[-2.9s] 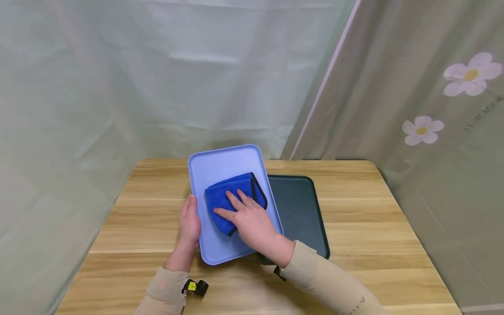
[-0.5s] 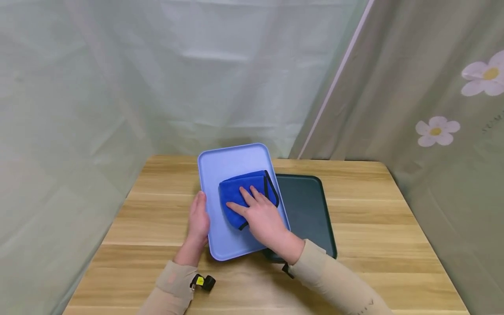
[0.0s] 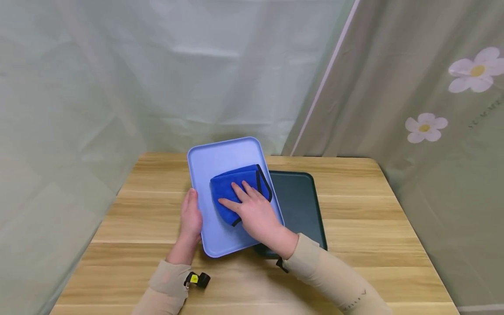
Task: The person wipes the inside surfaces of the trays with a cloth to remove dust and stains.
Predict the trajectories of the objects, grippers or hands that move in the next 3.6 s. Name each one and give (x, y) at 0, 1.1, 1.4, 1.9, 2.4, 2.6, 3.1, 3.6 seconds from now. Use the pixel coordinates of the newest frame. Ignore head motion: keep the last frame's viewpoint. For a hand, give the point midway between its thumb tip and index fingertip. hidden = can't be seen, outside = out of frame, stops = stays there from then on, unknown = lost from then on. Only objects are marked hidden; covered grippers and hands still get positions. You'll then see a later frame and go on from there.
blue cloth with black trim: (239, 193) (234, 200) (229, 203) (230, 201) (240, 196) (244, 193) (244, 194) (239, 200)
right hand: (221, 206) (218, 214) (212, 219) (214, 215) (224, 210) (228, 207) (226, 206) (218, 208)

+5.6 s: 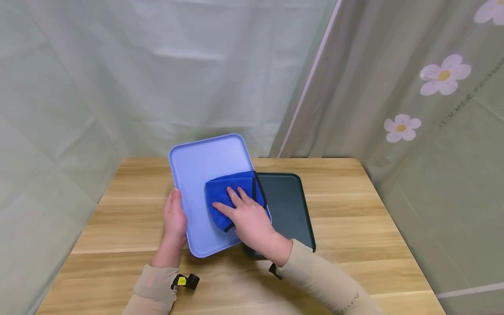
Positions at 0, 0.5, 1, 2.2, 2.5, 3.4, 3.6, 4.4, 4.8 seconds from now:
light blue plastic tray: (220, 194) (219, 193) (221, 194) (214, 190) stops
blue cloth with black trim: (234, 199) (226, 207) (214, 212) (234, 203) (233, 208) (219, 213) (215, 215) (215, 216) (221, 213)
right hand: (215, 212) (206, 219) (196, 228) (218, 217) (213, 219) (200, 230) (197, 232) (198, 235) (208, 232)

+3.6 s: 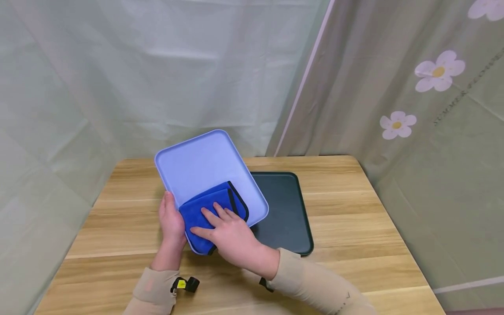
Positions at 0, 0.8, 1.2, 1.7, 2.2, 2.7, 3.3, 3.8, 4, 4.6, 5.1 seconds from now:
light blue plastic tray: (211, 191) (210, 189) (208, 189) (204, 187) stops
blue cloth with black trim: (213, 216) (212, 217) (218, 213) (230, 206) (231, 212) (220, 218) (214, 224) (216, 223) (221, 220) (236, 211) (237, 209)
right hand: (195, 234) (195, 236) (206, 233) (216, 223) (211, 226) (201, 237) (196, 246) (203, 244) (208, 241) (224, 227) (224, 224)

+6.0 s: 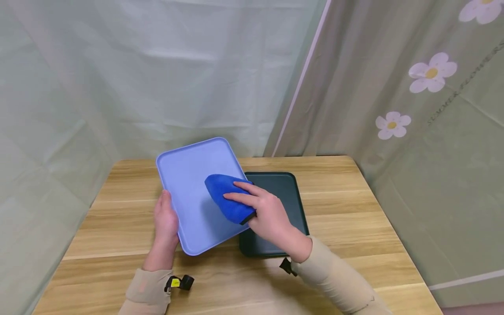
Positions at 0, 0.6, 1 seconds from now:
light blue plastic tray: (206, 194) (194, 205) (178, 215)
blue cloth with black trim: (232, 198) (259, 184) (265, 186)
left hand: (159, 190) (144, 193) (135, 199)
right hand: (227, 205) (255, 189) (262, 190)

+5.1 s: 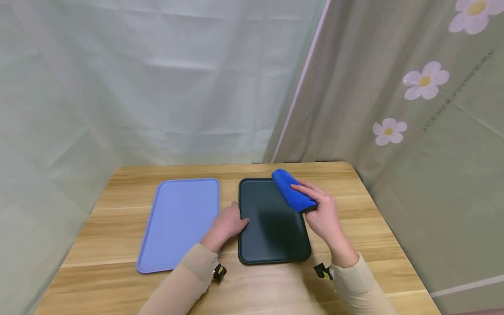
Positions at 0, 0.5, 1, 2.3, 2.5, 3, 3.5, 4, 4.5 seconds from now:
blue cloth with black trim: (294, 191) (293, 192) (296, 192) (297, 170) (283, 172) (256, 187) (252, 186) (258, 181) (262, 176)
dark green plastic tray: (272, 220) (269, 220) (266, 219) (264, 208) (265, 208) (265, 207) (266, 207) stops
left hand: (232, 212) (226, 209) (229, 204) (221, 198) (221, 198) (221, 197) (226, 194) (229, 196) (230, 196)
right hand: (292, 195) (291, 197) (295, 196) (296, 175) (281, 179) (245, 196) (237, 194) (242, 187) (247, 183)

